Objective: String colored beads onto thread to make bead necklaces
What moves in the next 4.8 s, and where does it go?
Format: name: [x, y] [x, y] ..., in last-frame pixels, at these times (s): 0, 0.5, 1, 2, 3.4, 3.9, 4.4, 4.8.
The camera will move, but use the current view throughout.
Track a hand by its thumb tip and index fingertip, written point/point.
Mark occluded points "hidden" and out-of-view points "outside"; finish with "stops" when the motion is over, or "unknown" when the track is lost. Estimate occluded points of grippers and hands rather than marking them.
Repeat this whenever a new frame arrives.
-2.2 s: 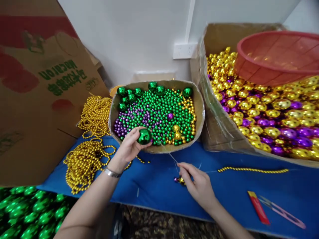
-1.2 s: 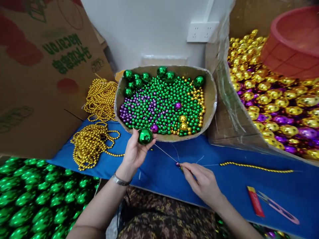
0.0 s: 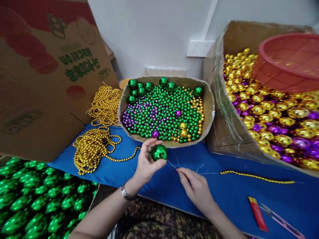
large shiny green bead: [159, 153] [160, 154] [164, 155] [182, 165] [185, 163] [178, 166] [171, 172] [175, 180]
long needle with thread: [171, 164] [172, 164] [172, 164] [174, 155] [178, 154] [171, 157] [166, 168] [170, 165]
small gold bead: hidden hidden hidden hidden [172, 138] [163, 148] [166, 168] hidden
medium shiny gold bead: hidden hidden hidden [186, 177] [186, 176] [184, 178] [186, 173] [192, 173]
left hand: [166, 160]/[156, 141] [166, 160]/[156, 141] [169, 163]/[163, 145] [174, 138]/[176, 140] [171, 136]/[172, 134] [162, 146]/[163, 143] [164, 164]/[164, 164] [170, 169]/[173, 168]
right hand: [182, 174]/[176, 170] [183, 175]/[177, 172] [185, 176]/[180, 173] [192, 177]/[187, 176] [196, 176]/[191, 174] [190, 180]/[185, 176] [180, 180]/[176, 177] [176, 175]/[171, 168]

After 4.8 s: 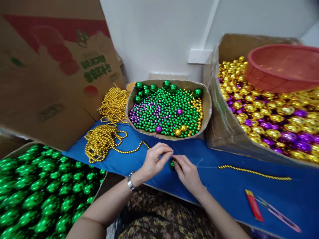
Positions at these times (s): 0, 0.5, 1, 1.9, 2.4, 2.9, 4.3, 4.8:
large shiny green bead: [172, 163] [171, 164] [174, 158] [186, 148] [191, 149] stops
long needle with thread: [169, 153] [173, 150] [191, 146] hidden hidden hidden [190, 158] hidden
medium shiny purple bead: [159, 129] [159, 129] [159, 129] [159, 129] [159, 129] [159, 129] [156, 128] [153, 135]
medium shiny gold bead: [189, 161] [197, 160] [206, 158] stops
left hand: [168, 152]/[170, 151] [171, 166]/[170, 149] [176, 162]/[178, 154] [188, 147]/[185, 143] [192, 150]/[189, 140] [183, 152]/[184, 146] [159, 128]/[160, 125] [162, 131]/[161, 127]
right hand: [173, 160]/[169, 154] [174, 161]/[169, 156] [193, 157]/[186, 157] unknown

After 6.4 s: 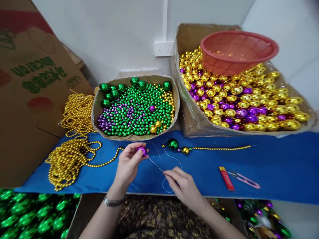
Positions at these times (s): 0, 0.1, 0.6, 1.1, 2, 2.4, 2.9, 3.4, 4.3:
long needle with thread: [156, 165] [156, 166] [155, 173] [154, 178] [156, 176] [157, 176] [154, 158] [156, 153] [146, 159]
medium shiny purple bead: [142, 152] [143, 158] [117, 202] [105, 225] [119, 204] [130, 199] [150, 180] [156, 170] [139, 182]
left hand: [142, 149]/[141, 144] [145, 153]/[144, 147] [144, 165]/[142, 152] [140, 168]/[138, 157] [148, 176]/[145, 161] [150, 176]/[148, 162] [146, 163]/[147, 148] [139, 122]/[141, 119] [133, 148]/[134, 144]
right hand: [168, 176]/[162, 173] [168, 177]/[161, 173] [166, 183]/[161, 181] [164, 187]/[158, 184] [163, 183]/[159, 182] [163, 181]/[158, 179] [168, 174]/[162, 172] [170, 170]/[166, 168] [162, 176]/[158, 174]

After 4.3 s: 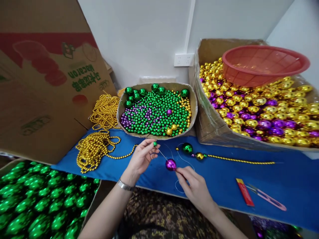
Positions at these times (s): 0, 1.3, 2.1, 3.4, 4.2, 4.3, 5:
small green bead: [155, 143] [155, 147] [163, 157] [166, 161] stops
left hand: [154, 143]/[154, 140] [154, 147]/[155, 144] [162, 154]/[164, 153] [165, 157]/[167, 157] [167, 160]/[168, 157] [168, 161]/[168, 157] [166, 157]/[168, 157]

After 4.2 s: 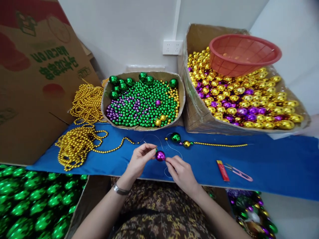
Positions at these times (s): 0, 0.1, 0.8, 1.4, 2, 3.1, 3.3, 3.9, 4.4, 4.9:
long needle with thread: [155, 151] [155, 150] [155, 151] [155, 151] [158, 144] [162, 139] stops
medium shiny purple bead: [160, 156] [161, 156] [161, 156] [161, 156] [166, 152] [169, 148] stops
small green bead: [156, 152] [156, 152] [155, 151] [155, 151] [161, 147] [165, 143] stops
left hand: [156, 150]/[156, 147] [156, 150]/[156, 147] [154, 147]/[157, 147] [154, 147]/[157, 148] [143, 125]/[146, 124] [138, 111]/[138, 110] [138, 111]/[138, 110] [138, 110]/[139, 108] [161, 103]/[160, 102] [165, 120]/[164, 115]
right hand: [168, 162]/[164, 161] [169, 162]/[164, 161] [169, 162]/[165, 160] [169, 161]/[164, 161] [173, 158]/[168, 157] [175, 152]/[171, 152] stops

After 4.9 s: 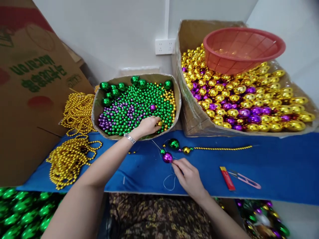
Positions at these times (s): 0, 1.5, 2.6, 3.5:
long needle with thread: [159, 148] [156, 149] [155, 155] [157, 159]
medium shiny purple bead: [167, 157] [166, 161] [163, 164] [165, 166]
small green bead: [162, 152] [160, 154] [157, 158] [159, 162]
medium shiny gold bead: [159, 123] [142, 141] [146, 152] [148, 157]
left hand: [161, 127]/[160, 121] [141, 140]/[145, 133] [149, 153]/[149, 144] [152, 162]/[151, 149]
right hand: [174, 165]/[170, 163] [173, 169]/[169, 167] [170, 171]/[167, 169] [173, 172]/[168, 169]

